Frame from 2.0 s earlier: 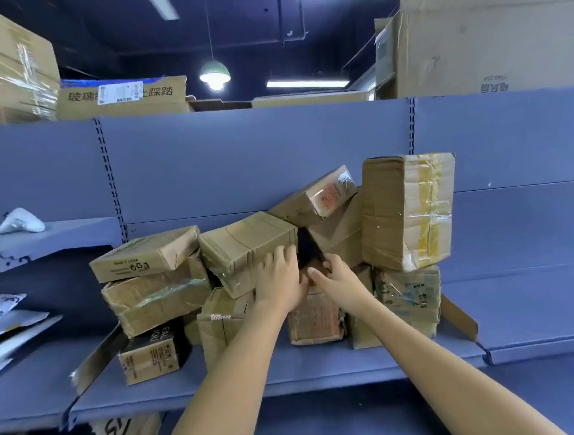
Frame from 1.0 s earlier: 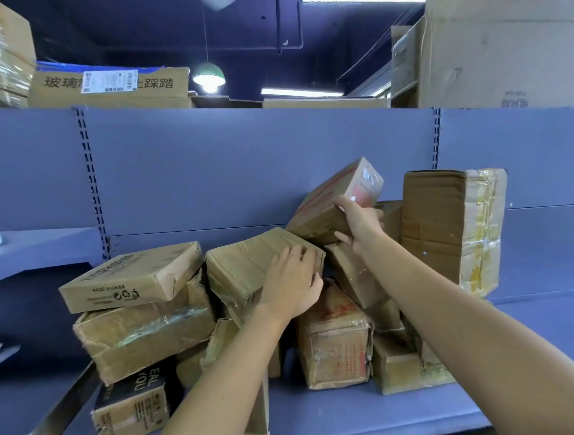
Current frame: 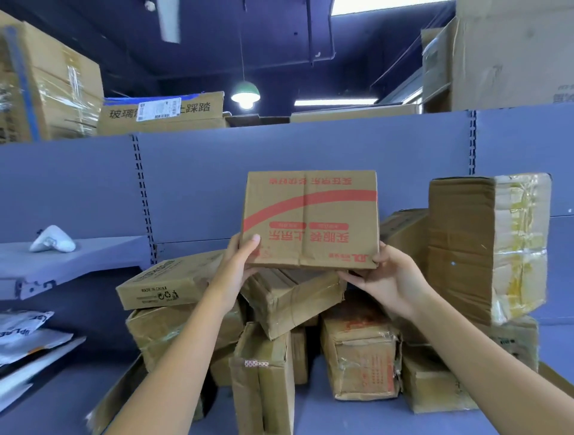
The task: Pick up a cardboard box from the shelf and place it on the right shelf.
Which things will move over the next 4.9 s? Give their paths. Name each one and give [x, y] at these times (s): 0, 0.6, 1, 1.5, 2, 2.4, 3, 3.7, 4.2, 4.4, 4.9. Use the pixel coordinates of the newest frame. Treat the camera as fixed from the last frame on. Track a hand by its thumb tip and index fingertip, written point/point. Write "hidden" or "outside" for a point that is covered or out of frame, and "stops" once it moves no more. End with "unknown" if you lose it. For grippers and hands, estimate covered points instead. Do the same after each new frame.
cardboard box with red stripe: [310, 220] [314, 228] [320, 255] [319, 256] [322, 265] [415, 320] outside outside outside outside outside
left hand: [263, 233]/[261, 230] [260, 274]/[244, 218] [250, 238]/[230, 204] [265, 269]/[245, 225] [272, 272]/[248, 231] [326, 289]/[328, 279] outside outside outside outside outside
right hand: [369, 260]/[351, 233] [376, 233]/[347, 223] [369, 231]/[368, 210] [360, 240]/[387, 199] [375, 264]/[378, 229] [481, 316]/[484, 271] unknown

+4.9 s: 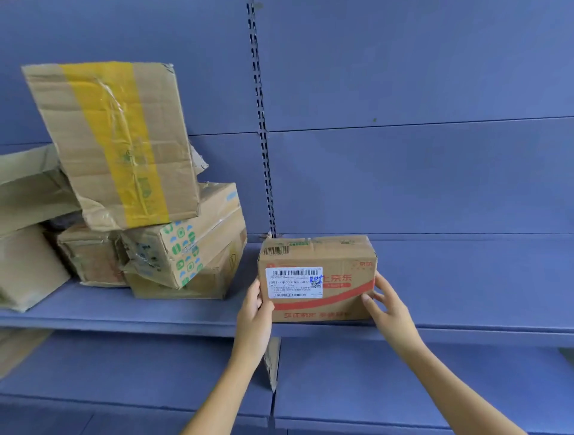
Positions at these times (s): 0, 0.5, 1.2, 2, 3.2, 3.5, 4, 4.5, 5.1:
cardboard box with red stripe: [317, 279] [319, 263] [315, 227] [315, 223] [311, 223] [310, 222] [311, 220] [305, 229] [305, 229]
left hand: [273, 294]/[278, 272] [277, 280]/[275, 257] [291, 242]/[280, 225] [292, 237]/[276, 223] [289, 238]/[284, 218] [291, 241]/[278, 221] [288, 238]/[285, 221] [208, 270]/[212, 254] outside
right hand: [364, 294]/[366, 265] [361, 278]/[364, 257] [348, 238]/[350, 223] [347, 234]/[350, 219] [341, 247]/[348, 230] [340, 246]/[342, 234] [315, 248]/[326, 225] [225, 263]/[229, 255] [10, 314]/[32, 296]

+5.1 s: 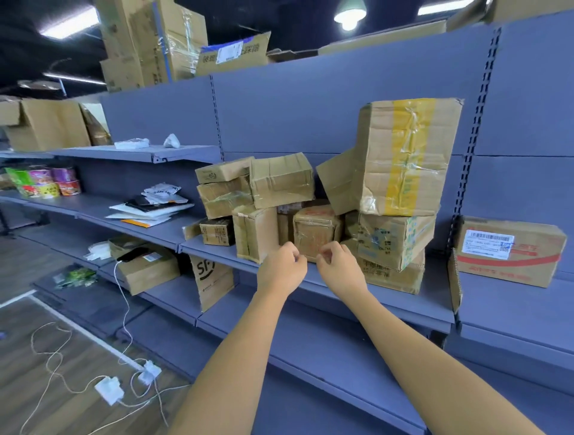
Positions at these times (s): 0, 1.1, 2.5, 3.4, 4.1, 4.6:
flat cardboard box with black lettering: [224, 170] [224, 170] [222, 170] [269, 119] [268, 161] [260, 184]
left hand: [299, 252]/[299, 255] [251, 202]/[255, 201] [193, 191]/[196, 187] [225, 167]/[229, 165] [227, 145]/[233, 147] [227, 139]/[241, 138]
right hand: [320, 253]/[322, 247] [271, 222]/[275, 216] [224, 185]/[212, 165] [258, 149]/[275, 141] [241, 188]/[272, 183] [250, 197]/[277, 185]

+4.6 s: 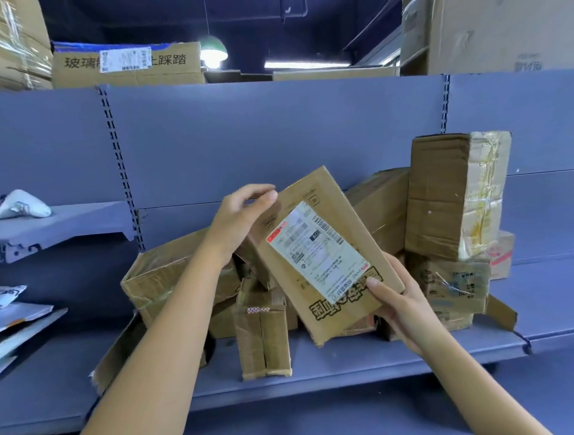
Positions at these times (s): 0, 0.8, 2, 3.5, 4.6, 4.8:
flat cardboard box with black lettering: [323, 256] [374, 258] outside outside outside outside
left hand: [277, 190]/[280, 185] [321, 267]/[320, 246] outside [543, 280]/[546, 286] outside outside
right hand: [365, 285]/[363, 251] [415, 287]/[408, 261] outside outside outside outside

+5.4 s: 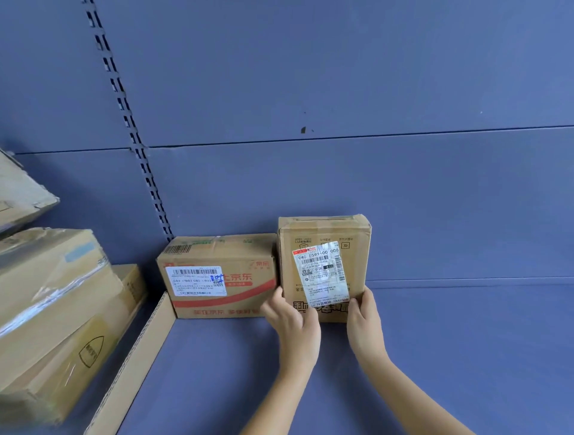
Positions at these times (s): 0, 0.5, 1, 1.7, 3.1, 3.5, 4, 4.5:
flat cardboard box with black lettering: [324, 268] [321, 261] stops
left hand: [307, 311]/[289, 288] [295, 307]/[261, 285] [300, 304]/[265, 285] [254, 310]/[237, 283] outside outside outside outside
right hand: [356, 298]/[345, 285] [354, 294]/[345, 277] [345, 290]/[346, 272] [268, 307]/[269, 292] outside outside outside outside

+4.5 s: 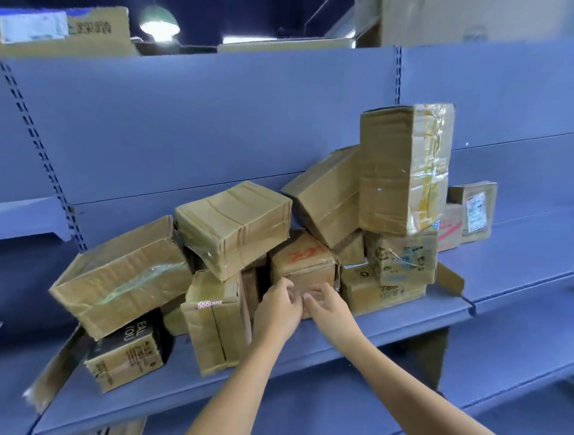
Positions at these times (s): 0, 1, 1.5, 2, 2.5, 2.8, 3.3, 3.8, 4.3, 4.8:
large cardboard box with yellow tape: [406, 169] [405, 168] [403, 84] [376, 135] [368, 160] [357, 178] [335, 221] [331, 170] [331, 182] [314, 263]
left hand: [297, 288]/[292, 279] [421, 211]/[356, 177] [403, 165]/[336, 128] [371, 205]/[375, 178] [339, 212]/[306, 184] [280, 185]/[254, 175] [292, 209]/[284, 193] [312, 207]/[282, 206] [231, 183]/[223, 169] [279, 225]/[273, 200]
right hand: [306, 292]/[307, 285] [415, 259]/[414, 245] [391, 165]/[448, 131] [374, 141]/[428, 165] [394, 158]/[417, 172] [400, 181]/[379, 185] [375, 214]/[356, 202] [339, 245]/[354, 217] [396, 205]/[380, 189] [375, 187]/[349, 190]

